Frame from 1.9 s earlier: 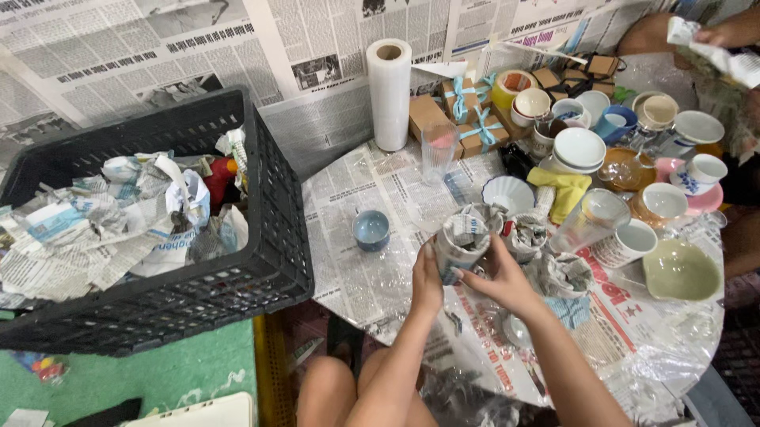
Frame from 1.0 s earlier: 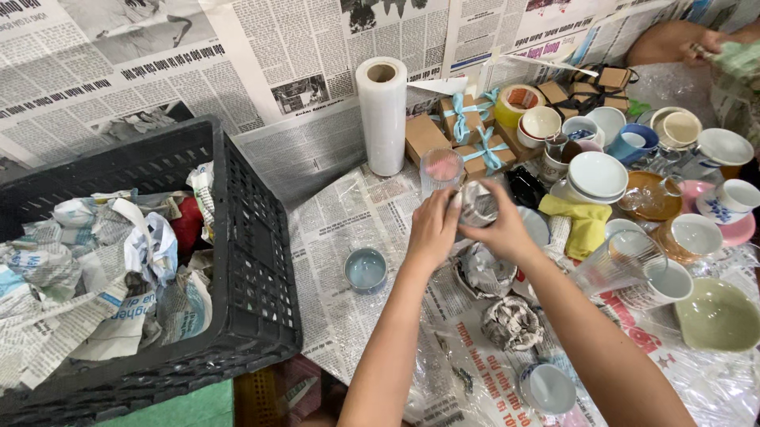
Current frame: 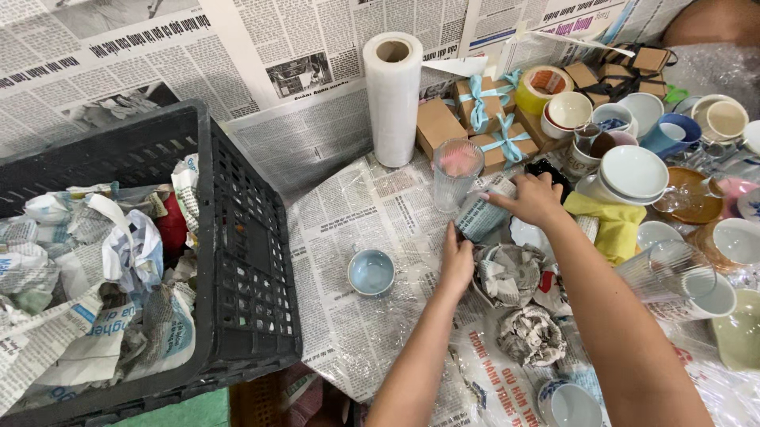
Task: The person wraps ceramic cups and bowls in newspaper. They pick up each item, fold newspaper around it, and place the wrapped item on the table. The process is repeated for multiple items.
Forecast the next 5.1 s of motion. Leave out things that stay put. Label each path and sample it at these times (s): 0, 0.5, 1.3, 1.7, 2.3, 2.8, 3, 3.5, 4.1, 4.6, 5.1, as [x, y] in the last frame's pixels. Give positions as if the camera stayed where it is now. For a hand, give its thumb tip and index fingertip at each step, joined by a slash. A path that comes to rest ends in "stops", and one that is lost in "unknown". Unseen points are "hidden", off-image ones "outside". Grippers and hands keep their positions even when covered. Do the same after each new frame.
newspaper-wrapped tall cup with blue print: [484, 211] [488, 219] [484, 228] stops
small white and blue teacup: [570, 406] [570, 406] [555, 415] [544, 415] [488, 397] [454, 382] [455, 387] [460, 394] [466, 398] stops
patterned white mug: [697, 295] [697, 295] [697, 295] [675, 320] [641, 423] [437, 319] [435, 310] [439, 320] stops
left hand: [470, 230]/[450, 206] [474, 241]/[452, 222] outside/[551, 398] outside outside/[487, 422] [469, 425]/[462, 413] [471, 425]/[464, 413] outside/[466, 396] outside outside outside
right hand: [478, 201]/[511, 182] [490, 202]/[518, 186] [668, 342]/[703, 317] [668, 340]/[684, 335] outside [443, 354]/[452, 338] [438, 340]/[446, 327] [469, 372]/[469, 333] outside outside outside

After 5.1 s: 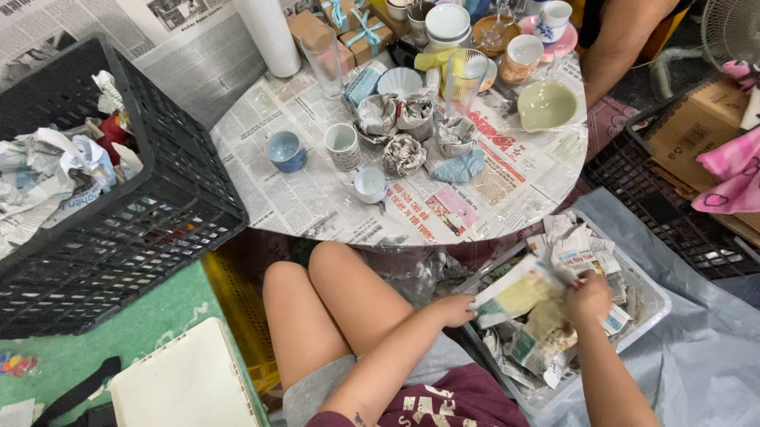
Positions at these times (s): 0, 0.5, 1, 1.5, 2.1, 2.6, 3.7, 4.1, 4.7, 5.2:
newspaper piece with red headline: [525, 299] [545, 300] [514, 295] stops
torn newspaper sheet with blue lettering: hidden hidden [496, 301] [518, 288] [385, 254] [339, 244] [301, 285] [306, 269] [305, 278] [309, 284]
left hand: [485, 314]/[485, 300] [493, 323]/[498, 321] [483, 314]/[475, 307] [498, 294]/[487, 265] [356, 247]/[370, 250] [251, 252]/[268, 248] [207, 270]/[217, 267] [209, 290]/[218, 293] [294, 312]/[292, 292] [343, 296]/[333, 264]
right hand: [571, 274]/[579, 263] [491, 303]/[481, 282] [481, 301]/[497, 292] [540, 278]/[538, 271] [413, 247]/[406, 216] [405, 220]/[404, 223] [364, 265]/[363, 269] [382, 231]/[379, 241] [367, 245]/[370, 248] [370, 246]/[374, 244]

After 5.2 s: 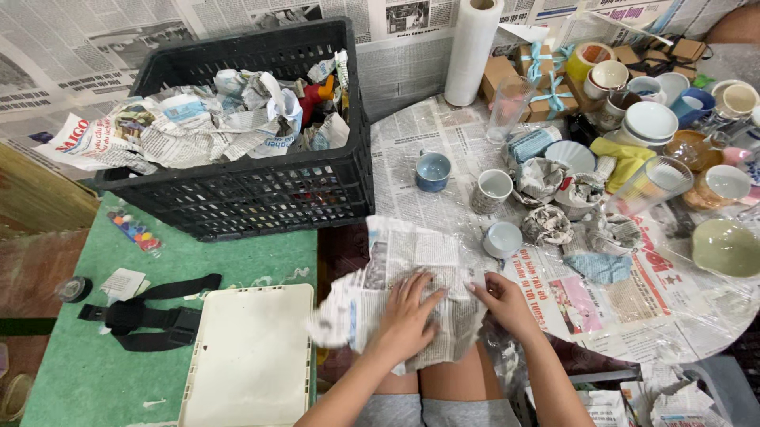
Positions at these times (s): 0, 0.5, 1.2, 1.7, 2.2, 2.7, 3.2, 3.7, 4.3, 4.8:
small white and blue teacup: [502, 240] [503, 240] [426, 281] [420, 292] [411, 313] hidden hidden hidden hidden hidden
torn newspaper sheet with blue lettering: [406, 294] [416, 296] [402, 296] [408, 327] [406, 330] [418, 310] [423, 312] [400, 301] [394, 297] [403, 304]
left hand: [438, 323]/[442, 290] [472, 334]/[449, 278] [458, 315]/[446, 287] [365, 313]/[326, 288] [368, 327]/[363, 323] [374, 329]/[387, 312] [412, 337]/[407, 323] [412, 335]/[411, 317] [404, 344]/[355, 301] [405, 309]/[390, 284]
right hand: [475, 289]/[477, 288] [494, 262]/[505, 246] [433, 306]/[438, 298] [427, 321]/[430, 307] [423, 342]/[425, 326] [429, 343]/[428, 322] [465, 347]/[477, 312] [429, 350]/[419, 320] [425, 337]/[424, 325] [416, 336]/[416, 323]

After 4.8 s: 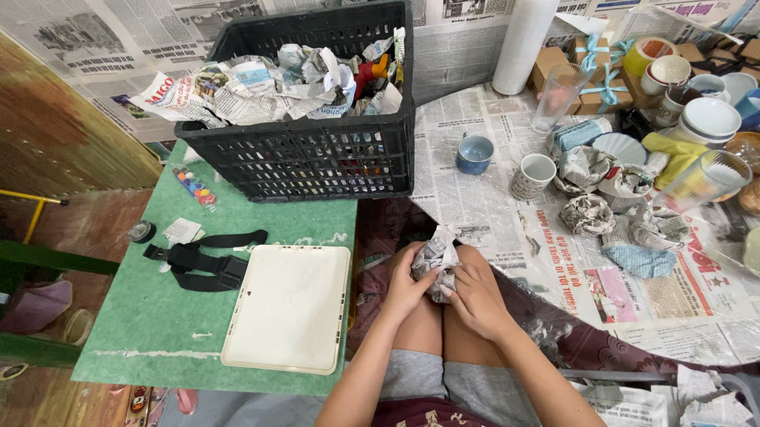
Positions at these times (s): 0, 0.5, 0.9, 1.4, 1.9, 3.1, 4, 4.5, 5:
torn newspaper sheet with blue lettering: [436, 263] [428, 262] [431, 261] [431, 261] [438, 271] [444, 281] [447, 287] [443, 278] [435, 283]
left hand: [437, 269]/[426, 244] [422, 274]/[415, 252] [431, 280]/[415, 249] [432, 279]/[416, 250] [445, 277]/[442, 246] [442, 276]/[446, 268] [445, 302]/[438, 293] [441, 287]/[436, 282] [433, 277]/[433, 269]
right hand: [447, 293]/[447, 282] [438, 290]/[442, 283] [443, 301]/[445, 291] [441, 312]/[440, 297] [455, 319]/[450, 310] [447, 313]/[450, 296] [454, 290]/[458, 280] [438, 310]/[446, 287] [432, 308]/[431, 295]

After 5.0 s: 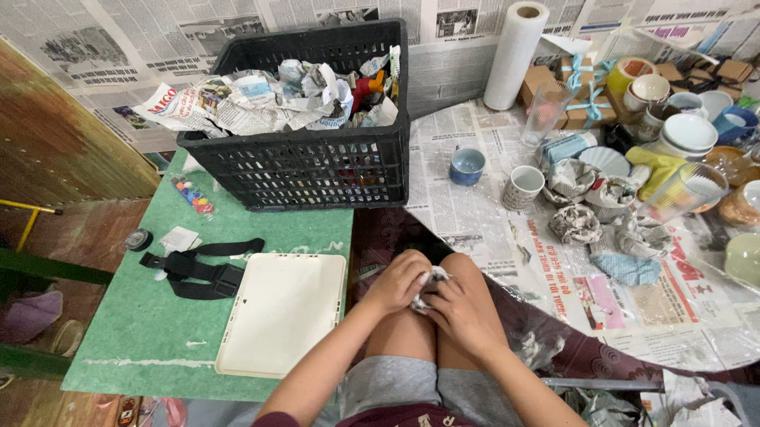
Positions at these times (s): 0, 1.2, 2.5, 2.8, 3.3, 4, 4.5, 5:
torn newspaper sheet with blue lettering: [429, 288] [427, 278] [457, 306] [458, 308] [466, 319] [473, 261] [460, 262] [464, 259]
left hand: [426, 282]/[427, 275] [434, 250]/[432, 259] [464, 310]/[454, 301] [450, 278]/[459, 258] [464, 305]/[477, 296] [465, 262]/[457, 235] [451, 263]/[451, 235] [455, 262]/[453, 235]
right hand: [426, 312]/[424, 300] [424, 275]/[434, 266] [470, 293]/[477, 302] [469, 326]/[479, 329] [477, 330]/[488, 334] [487, 268]/[488, 236] [473, 271]/[467, 242] [474, 273]/[467, 236]

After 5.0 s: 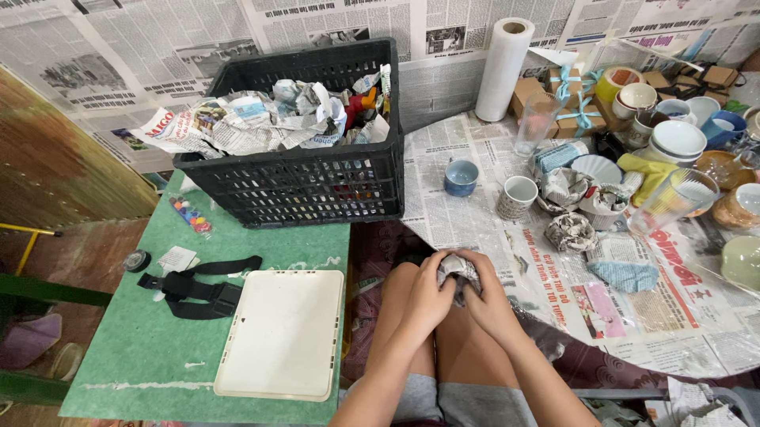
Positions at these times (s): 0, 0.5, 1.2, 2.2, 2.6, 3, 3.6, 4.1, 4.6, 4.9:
torn newspaper sheet with blue lettering: [457, 275] [456, 273] [462, 274] [461, 262] [456, 251] [445, 249] [443, 250] [456, 257] stops
left hand: [449, 278]/[446, 250] [454, 273]/[444, 250] [459, 279]/[453, 257] [449, 262]/[446, 248] [450, 258]/[442, 239] [435, 251]/[430, 237] [439, 245]/[432, 227] [443, 251]/[441, 241] [433, 249]/[459, 249] [425, 252]/[451, 247]
right hand: [468, 288]/[459, 252] [459, 286]/[457, 253] [474, 288]/[460, 250] [470, 277]/[469, 240] [472, 260]/[464, 231] [453, 252]/[452, 224] [447, 264]/[452, 227] [444, 276]/[465, 228] [454, 282]/[467, 227] [443, 282]/[470, 225]

